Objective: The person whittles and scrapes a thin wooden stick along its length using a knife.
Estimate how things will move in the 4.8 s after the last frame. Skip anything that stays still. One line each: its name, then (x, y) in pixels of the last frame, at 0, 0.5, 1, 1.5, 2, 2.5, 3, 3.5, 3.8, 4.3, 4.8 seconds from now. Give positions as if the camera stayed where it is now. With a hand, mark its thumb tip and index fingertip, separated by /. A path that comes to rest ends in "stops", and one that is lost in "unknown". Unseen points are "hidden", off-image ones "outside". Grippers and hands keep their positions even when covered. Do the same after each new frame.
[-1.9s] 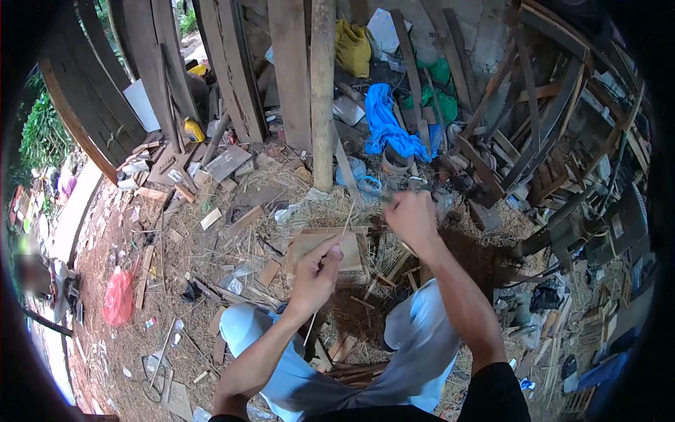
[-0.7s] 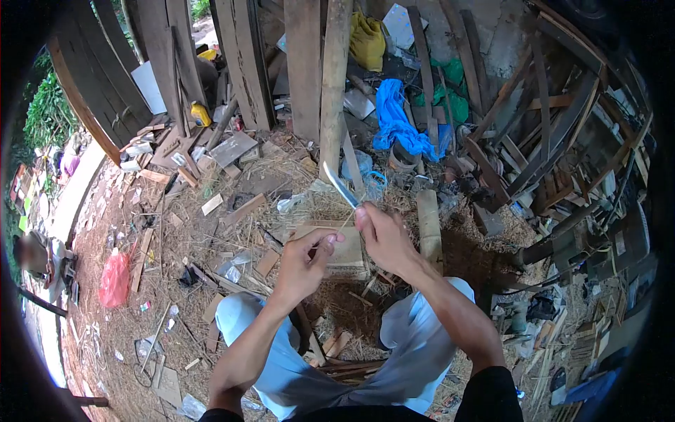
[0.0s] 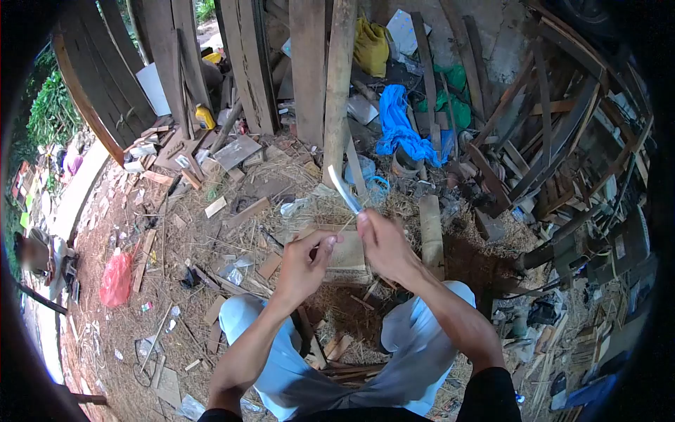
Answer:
thin wooden stick: (336, 234) (337, 231) (343, 228) (344, 225) (347, 218) (349, 215) (362, 211) (372, 201) (369, 199) (361, 192) (372, 202)
knife with black handle: (355, 207) (355, 202) (383, 190) (376, 198) (365, 204) (357, 208) (373, 195) (372, 200) (357, 207) (393, 182) (381, 195)
left hand: (335, 239)/(339, 237) (334, 236)/(338, 234) (335, 240)/(339, 232) (333, 238)/(336, 233) (330, 237)/(333, 234) (331, 236)/(333, 231) (340, 237)/(342, 230) (333, 239)/(338, 230) (330, 236)/(335, 227) (323, 232)/(324, 226) (325, 236)/(329, 226)
right hand: (364, 219)/(366, 230) (359, 212)/(355, 218) (393, 194)/(382, 204) (381, 208)/(376, 214) (371, 210)/(371, 222) (367, 215)/(367, 228) (377, 202)/(367, 211) (380, 205)/(375, 215) (367, 213)/(367, 228) (390, 195)/(382, 205) (388, 204)/(383, 208)

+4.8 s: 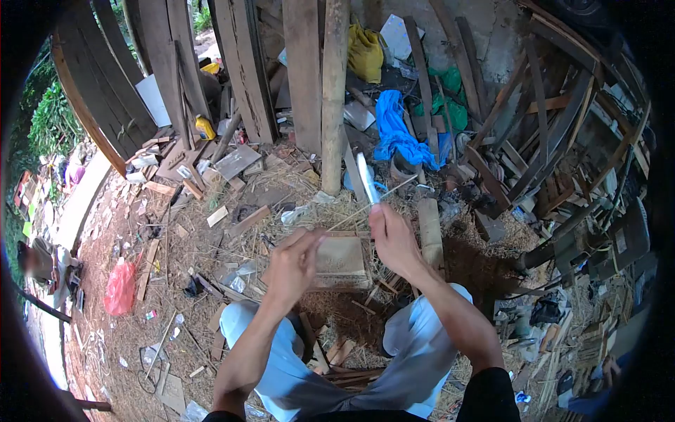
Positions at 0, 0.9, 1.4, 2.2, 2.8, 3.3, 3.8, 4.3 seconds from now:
knife with black handle: (374, 200) (377, 198) (352, 214) (354, 211) (381, 192) (387, 186) (390, 190) (375, 198)
right hand: (381, 209)/(377, 213) (382, 207)/(379, 216) (361, 219)/(363, 229) (362, 219)/(359, 227) (383, 203)/(380, 216) (375, 212)/(370, 213) (372, 212)/(368, 222) (370, 213)/(369, 222)

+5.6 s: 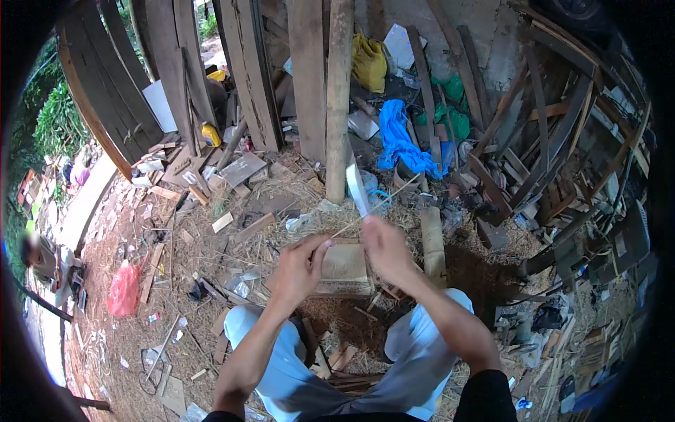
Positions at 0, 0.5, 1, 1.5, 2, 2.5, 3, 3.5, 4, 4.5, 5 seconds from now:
thin wooden stick: (372, 210) (361, 202) (375, 208) (372, 206) (374, 209) (373, 208) (374, 208) (315, 204) (338, 222) (347, 189) (364, 208)
knife with black handle: (365, 212) (375, 207) (363, 217) (391, 194) (395, 192) (389, 193) (367, 211) (358, 221) (379, 217) (377, 207) (366, 224)
left hand: (327, 245)/(329, 238) (328, 243)/(328, 236) (329, 243)/(331, 235) (326, 242)/(328, 234) (327, 242)/(328, 235) (326, 242)/(328, 237) (329, 239)/(329, 235) (325, 217)/(331, 216) (303, 205)/(306, 191) (328, 232)/(333, 223) (351, 248)/(360, 237)
right hand: (367, 223)/(367, 231) (376, 219)/(373, 224) (380, 215)/(377, 226) (385, 208)/(382, 222) (382, 209)/(380, 224) (378, 212)/(377, 218) (376, 216)/(373, 225) (345, 235)/(349, 231) (372, 233)/(375, 235) (380, 216)/(378, 196) (377, 225)/(380, 219)

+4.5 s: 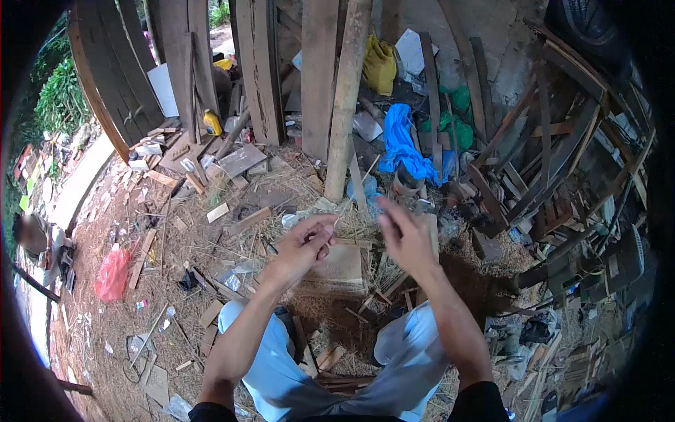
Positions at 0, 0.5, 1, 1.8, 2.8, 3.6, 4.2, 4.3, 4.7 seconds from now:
thin wooden stick: (354, 190) (371, 210) (377, 209) (376, 211) (377, 217) (364, 208) (374, 222) (377, 226) (368, 212)
knife with black handle: (384, 211) (369, 227) (370, 241) (357, 249) (370, 237) (367, 243) (407, 208) (414, 207) (364, 242)
left hand: (332, 232)/(338, 224) (355, 250)/(364, 240) (355, 250)/(362, 254) (353, 253)/(360, 255) (357, 252)/(367, 243) (345, 248)/(353, 237) (351, 254)/(360, 246) (355, 256)/(363, 249) (347, 252)/(352, 238)
right hand: (386, 220)/(386, 200) (380, 228)/(383, 222) (380, 234)/(378, 230) (372, 242)/(372, 240) (381, 231)/(384, 229) (382, 235)/(383, 234) (414, 214)/(417, 213) (419, 211)/(424, 210) (385, 230)/(385, 230)

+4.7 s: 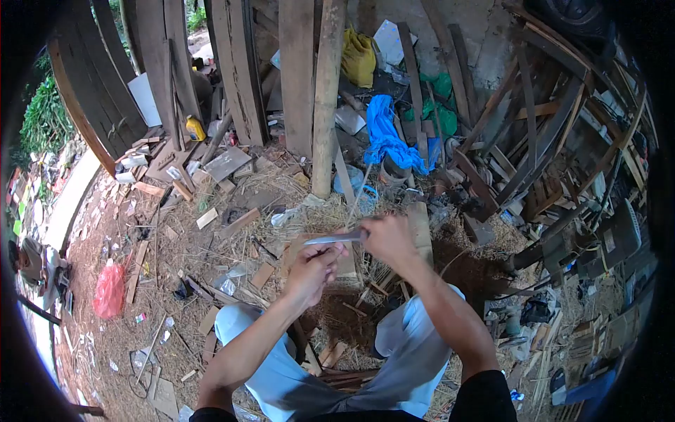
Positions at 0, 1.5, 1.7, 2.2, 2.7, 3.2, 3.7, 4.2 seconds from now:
knife with black handle: (354, 235) (400, 190) (393, 191) (371, 220) (380, 223) (350, 229) (348, 228) (353, 228)
left hand: (337, 246)/(342, 232) (333, 243)/(336, 245) (330, 241)/(335, 244) (335, 244)/(338, 245) (337, 248)/(338, 245) (340, 245)/(342, 245) (332, 243)/(335, 242) (338, 250)/(340, 251)
right hand: (374, 221)/(375, 221) (403, 183)/(386, 194) (397, 187)/(385, 191) (369, 208)/(358, 202) (374, 206)/(364, 212) (356, 223)/(354, 228) (356, 223)/(348, 224) (356, 228)/(350, 232)

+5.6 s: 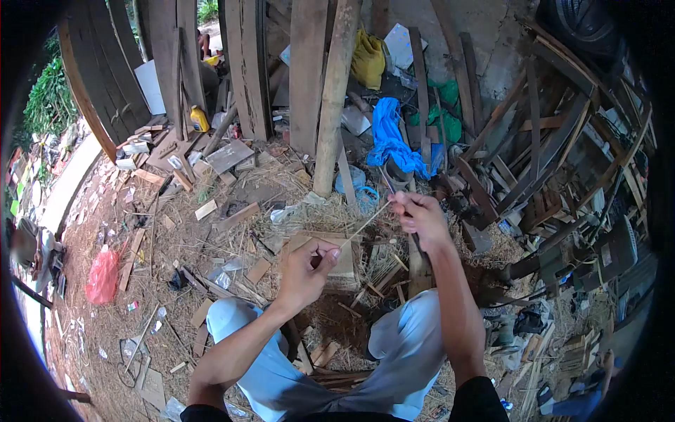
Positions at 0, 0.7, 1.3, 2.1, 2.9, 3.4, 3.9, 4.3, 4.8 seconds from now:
thin wooden stick: (365, 224) (362, 204) (360, 205) (362, 211) (368, 214) (358, 206) (364, 203) (369, 215) (360, 208)
knife with black handle: (402, 208) (344, 236) (397, 219) (349, 230) (369, 226) (402, 198) (347, 232) (390, 208) (414, 197)
right hand: (392, 200)/(385, 205) (347, 235)/(339, 235) (398, 199)/(388, 197) (352, 227)/(349, 236) (363, 217)/(358, 225) (410, 192)/(398, 192) (350, 229)/(345, 231) (386, 199)/(380, 204) (413, 189)/(403, 186)

